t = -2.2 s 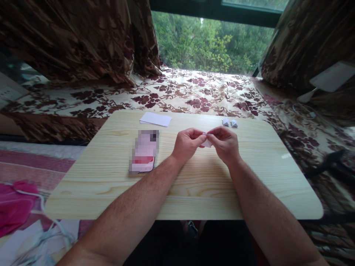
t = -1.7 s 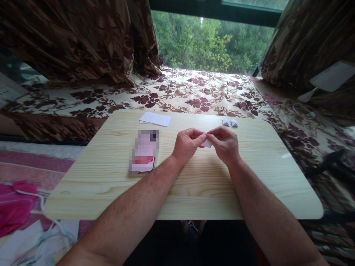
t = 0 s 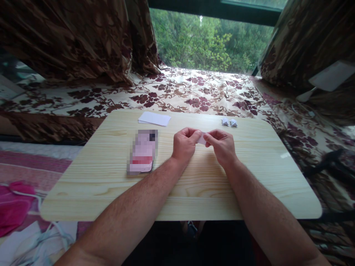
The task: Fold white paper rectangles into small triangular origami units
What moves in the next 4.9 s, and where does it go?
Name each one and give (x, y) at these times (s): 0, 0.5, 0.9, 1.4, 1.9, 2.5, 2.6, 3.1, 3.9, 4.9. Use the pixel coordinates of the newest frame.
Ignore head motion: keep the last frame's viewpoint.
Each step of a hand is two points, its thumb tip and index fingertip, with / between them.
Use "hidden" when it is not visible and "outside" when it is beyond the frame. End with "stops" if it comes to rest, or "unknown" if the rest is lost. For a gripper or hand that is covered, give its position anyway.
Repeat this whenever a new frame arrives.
right hand: (204, 134)/(206, 138) (204, 135)/(207, 139) (205, 134)/(206, 139) (206, 136)/(207, 142) (206, 137)/(209, 142) (204, 137)/(207, 143) (203, 136)/(207, 143) (201, 137)/(205, 144) (199, 139)/(204, 145) (206, 137)/(209, 141)

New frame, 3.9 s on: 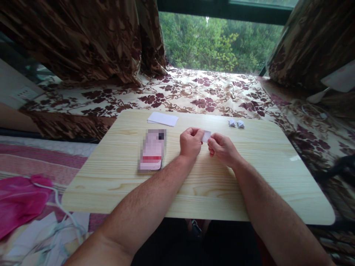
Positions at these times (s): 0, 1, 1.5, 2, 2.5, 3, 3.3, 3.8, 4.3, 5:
white folded paper piece: (206, 137) (209, 135) (207, 140) (207, 141) (205, 139) (209, 143) (209, 145) (208, 144) (207, 141) (211, 135)
left hand: (204, 130)/(203, 133) (206, 130)/(205, 132) (213, 136)/(210, 136) (212, 134)/(209, 135) (207, 125)/(206, 132) (215, 135)/(210, 138) (216, 135)/(210, 139) (214, 136)/(209, 139) (210, 131)/(206, 135) (208, 131)/(205, 134)
right hand: (207, 139)/(211, 145) (214, 138)/(217, 142) (211, 139)/(212, 142) (212, 139)/(213, 143) (212, 140)/(214, 143) (213, 139)/(214, 140) (213, 141)/(215, 144) (212, 141)/(215, 148) (217, 133)/(222, 148) (217, 132)/(217, 129)

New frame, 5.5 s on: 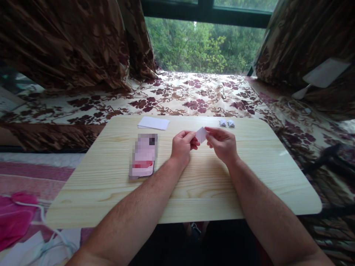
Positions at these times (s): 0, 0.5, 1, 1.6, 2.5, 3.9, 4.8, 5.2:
left hand: (197, 132)/(195, 135) (198, 132)/(197, 134) (198, 135)/(198, 134) (202, 142)/(204, 129) (200, 131)/(200, 137) (203, 135)/(202, 133) (197, 137)/(199, 136) (194, 126)/(197, 130)
right hand: (207, 135)/(205, 129) (205, 136)/(204, 129) (204, 138)/(202, 129) (211, 133)/(209, 129) (206, 135)/(205, 134) (207, 137)/(205, 136) stops

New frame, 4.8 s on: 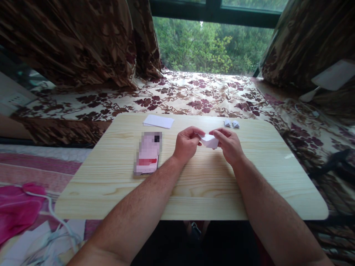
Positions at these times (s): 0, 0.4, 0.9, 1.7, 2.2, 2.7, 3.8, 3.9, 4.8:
white folded paper piece: (209, 140) (206, 136) (209, 136) (211, 136) (210, 137) (211, 140) (211, 144) (211, 144) (205, 134)
left hand: (201, 136)/(204, 135) (199, 125)/(202, 129) (210, 137)/(207, 132) (210, 137)/(206, 140) (208, 135)/(205, 140) (210, 137)/(206, 142) (213, 141)/(208, 145) (212, 141)/(207, 145) (206, 134)/(202, 139)
right hand: (213, 132)/(211, 135) (211, 134)/(211, 136) (209, 135)/(210, 137) (211, 133)/(214, 137) (211, 135)/(214, 140) (212, 134)/(216, 139) (216, 132)/(219, 135) (220, 129)/(220, 134) (208, 136)/(210, 142)

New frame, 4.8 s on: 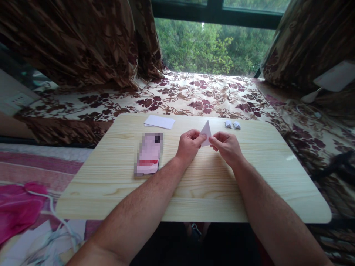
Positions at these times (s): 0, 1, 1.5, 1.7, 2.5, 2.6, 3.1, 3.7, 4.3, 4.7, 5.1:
white folded paper piece: (206, 134) (209, 143) (204, 132) (205, 134) (209, 142) (208, 142) (206, 141) (208, 142) (204, 145) stops
left hand: (207, 135)/(203, 140) (209, 141)/(207, 138) (203, 132)/(195, 131) (205, 135)/(199, 130) (208, 139)/(205, 137) (207, 138)/(204, 137) (207, 137)/(202, 136) (208, 136)/(205, 136) (204, 140)/(205, 136) (200, 138)/(203, 136) (207, 137)/(203, 134)
right hand: (209, 137)/(211, 143) (213, 132)/(214, 138) (207, 142)/(211, 125) (208, 139)/(210, 128) (214, 133)/(221, 134) (213, 135)/(217, 135) (203, 143)/(210, 134) (213, 138)/(211, 136) (214, 139)/(210, 138) (215, 142)/(211, 140) (212, 140)/(211, 138)

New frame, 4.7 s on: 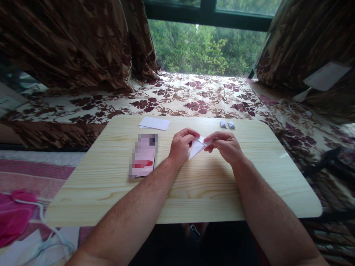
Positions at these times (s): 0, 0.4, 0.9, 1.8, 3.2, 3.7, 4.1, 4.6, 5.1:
white folded paper piece: (197, 146) (198, 146) (200, 143) (200, 142) (200, 143) (201, 143) (201, 143) (195, 137) (199, 145)
left hand: (195, 138)/(198, 137) (202, 137)/(198, 134) (203, 137)/(198, 133) (201, 134)/(199, 139) (204, 138)/(200, 141) (204, 138)/(200, 141) (204, 138)/(199, 142) (198, 133)/(194, 136) (201, 133)/(199, 141)
right hand: (210, 142)/(206, 141) (206, 140)/(206, 138) (204, 142)/(205, 134) (203, 142)/(205, 141) (204, 138)/(206, 143) (205, 139)/(207, 143) (206, 140)/(208, 143) (219, 132)/(220, 134) (208, 139)/(209, 142)

